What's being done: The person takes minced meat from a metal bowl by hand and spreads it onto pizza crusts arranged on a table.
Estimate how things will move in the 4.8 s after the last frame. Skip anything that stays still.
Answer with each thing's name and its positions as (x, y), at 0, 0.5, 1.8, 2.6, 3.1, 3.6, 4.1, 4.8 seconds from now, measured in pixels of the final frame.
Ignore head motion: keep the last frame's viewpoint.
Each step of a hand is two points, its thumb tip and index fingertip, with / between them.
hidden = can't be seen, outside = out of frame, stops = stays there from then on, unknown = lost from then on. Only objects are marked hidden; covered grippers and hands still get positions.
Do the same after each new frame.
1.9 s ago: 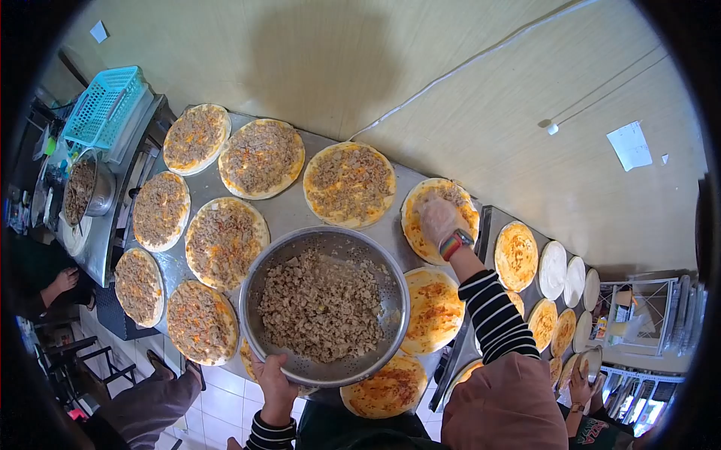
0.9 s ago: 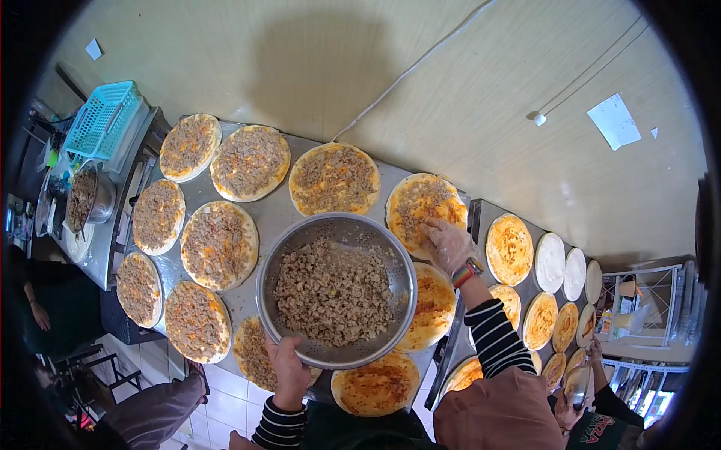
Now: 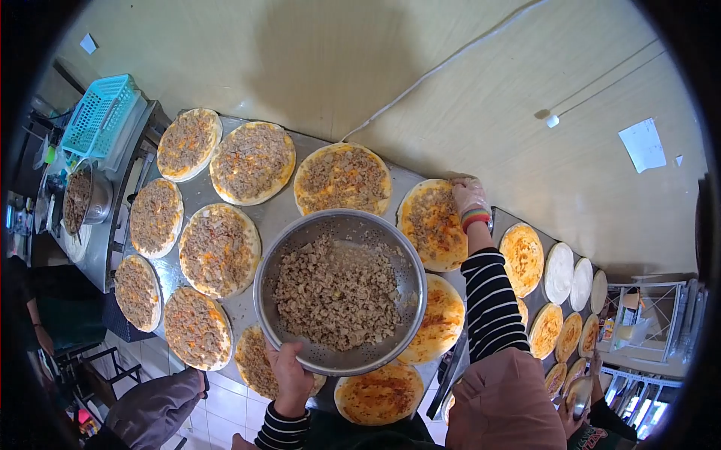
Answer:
metal bowl of minced meat: (339, 292) (337, 288) (419, 302) (418, 294) (395, 281) (369, 291) stops
left hand: (298, 346)/(280, 317) (294, 339)/(278, 312) (375, 340)/(361, 307) (374, 335)/(367, 306) (349, 320)/(338, 293) (335, 341)/(316, 318) stops
right hand: (457, 182)/(454, 182) (452, 179)/(448, 173) (457, 308)/(443, 294) (433, 285)/(437, 280) (484, 251)/(475, 247) (484, 223)/(478, 220) (487, 214)/(481, 210) (478, 241)/(477, 237)

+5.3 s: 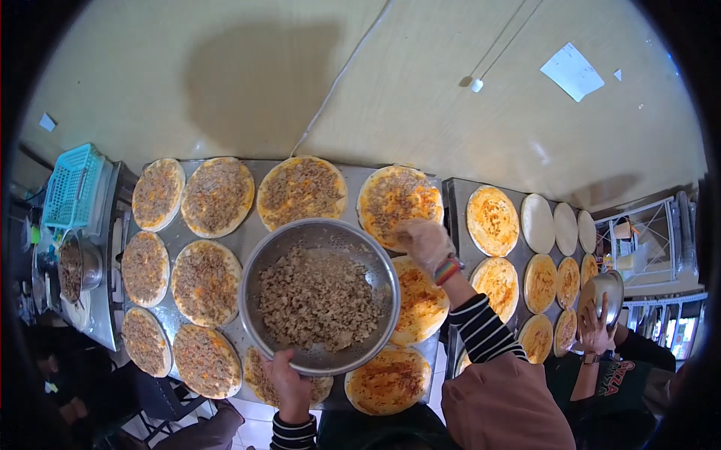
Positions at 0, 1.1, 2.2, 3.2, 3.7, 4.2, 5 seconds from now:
metal bowl of minced meat: (319, 297) (372, 280) (362, 277) (306, 296) (298, 302) (288, 303) (288, 303)
left hand: (289, 353)/(270, 331) (338, 331)/(316, 300) (328, 325)/(310, 298) (282, 357)/(266, 337) (278, 364)/(259, 345) (268, 366)/(251, 346) (270, 366)/(250, 343)
right hand: (406, 237)/(402, 232) (392, 289)/(378, 281) (426, 203)/(416, 210) (401, 230)/(396, 228) (382, 192)/(378, 192) (382, 231)/(380, 232) (387, 186)/(379, 184)

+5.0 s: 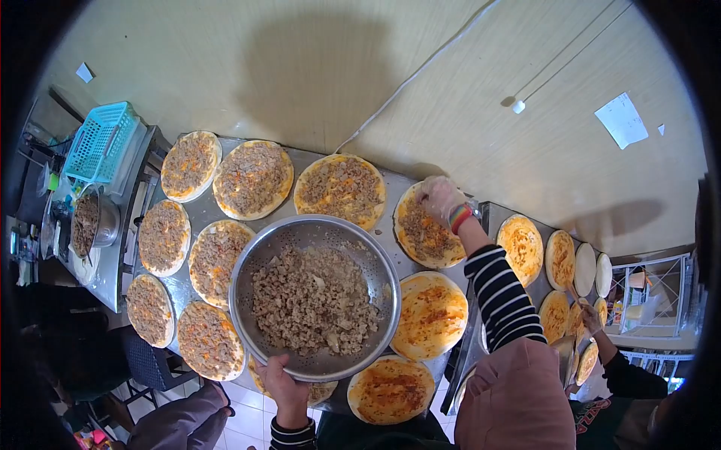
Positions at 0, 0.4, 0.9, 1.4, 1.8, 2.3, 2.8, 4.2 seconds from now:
metal bowl of minced meat: (314, 298) (313, 299) (316, 301) (320, 304) (379, 287) (436, 288) (433, 291) (347, 298)
right hand: (429, 201)/(421, 198) (442, 221)/(435, 217) (385, 238)/(383, 236) (444, 241)/(436, 238) (422, 292)/(423, 267) (422, 313)/(405, 291) (465, 299)/(455, 281) (468, 199)/(458, 194)

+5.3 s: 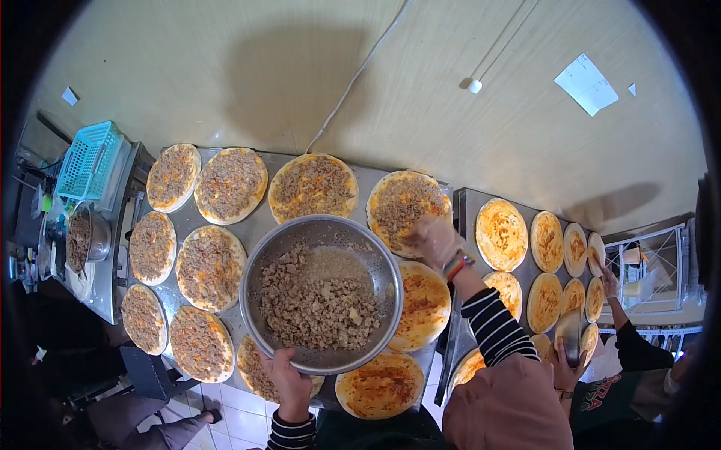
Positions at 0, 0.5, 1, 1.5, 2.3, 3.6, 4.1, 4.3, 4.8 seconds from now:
metal bowl of minced meat: (321, 295) (319, 294) (312, 293) (315, 291) (347, 278) (379, 285) (342, 290) (331, 290) (316, 296)
left hand: (287, 351)/(272, 334) (287, 353)/(268, 327) (282, 352)/(261, 329) (284, 352)/(262, 328) (316, 330)/(300, 310) (343, 332)/(327, 306) (311, 343)/(292, 317) (300, 344)/(282, 321) (285, 353)/(267, 332)
right hand: (423, 241)/(420, 237) (416, 194)/(413, 190) (418, 227)/(418, 222) (419, 243)/(414, 239) (380, 310)/(376, 295) (415, 259)/(408, 252) (449, 196)/(442, 190) (446, 214)/(441, 209) (420, 234)/(414, 229)

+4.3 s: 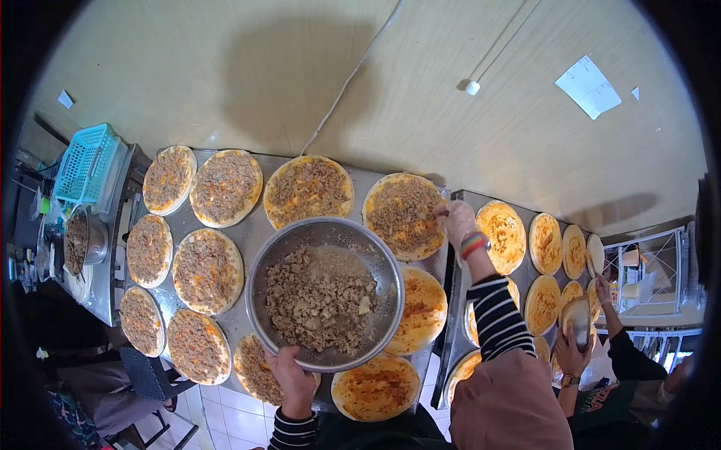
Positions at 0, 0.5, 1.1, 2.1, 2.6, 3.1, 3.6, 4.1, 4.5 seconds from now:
metal bowl of minced meat: (326, 295) (310, 300) (305, 301) (314, 324) (369, 375) (378, 389) (376, 393) (374, 393) (354, 390)
left hand: (295, 349)/(277, 325) (280, 357)/(262, 336) (275, 359)/(257, 334) (292, 369)/(271, 338) (339, 406)/(312, 376) (342, 420)/(322, 391) (333, 422)/(305, 385) (331, 420)/(315, 388) (315, 420)/(305, 396)
right hand: (443, 217)/(437, 212) (416, 237)/(410, 232) (421, 259)/(411, 253) (404, 283)/(397, 277) (345, 408)/(338, 388) (384, 396)/(364, 386) (400, 414)/(387, 402) (383, 370)/(389, 359) (417, 351)/(412, 349)

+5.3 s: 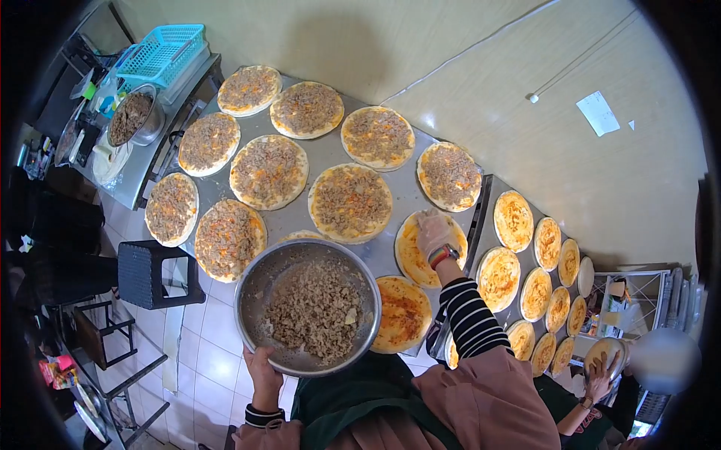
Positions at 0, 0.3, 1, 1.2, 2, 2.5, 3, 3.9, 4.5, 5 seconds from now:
metal bowl of minced meat: (308, 307) (304, 307) (317, 302) (317, 302) (319, 297) (353, 277) (406, 272) (418, 276) (392, 285) (331, 292)
left hand: (269, 349)/(257, 328) (264, 348)/(253, 326) (277, 342)/(263, 317) (276, 343)/(263, 320) (284, 341)/(271, 317) (316, 316)/(302, 287) (367, 301)/(356, 272) (375, 304)/(368, 273) (348, 314)/(342, 289) (296, 334)/(284, 314)
right hand: (423, 226)/(421, 221) (415, 252)/(410, 245) (422, 271)/(420, 265) (435, 275)/(432, 271) (395, 199)/(399, 196) (423, 246)/(419, 234) (393, 308)/(391, 285) (426, 272)/(425, 270) (458, 245)/(447, 246) (433, 241)/(431, 238)

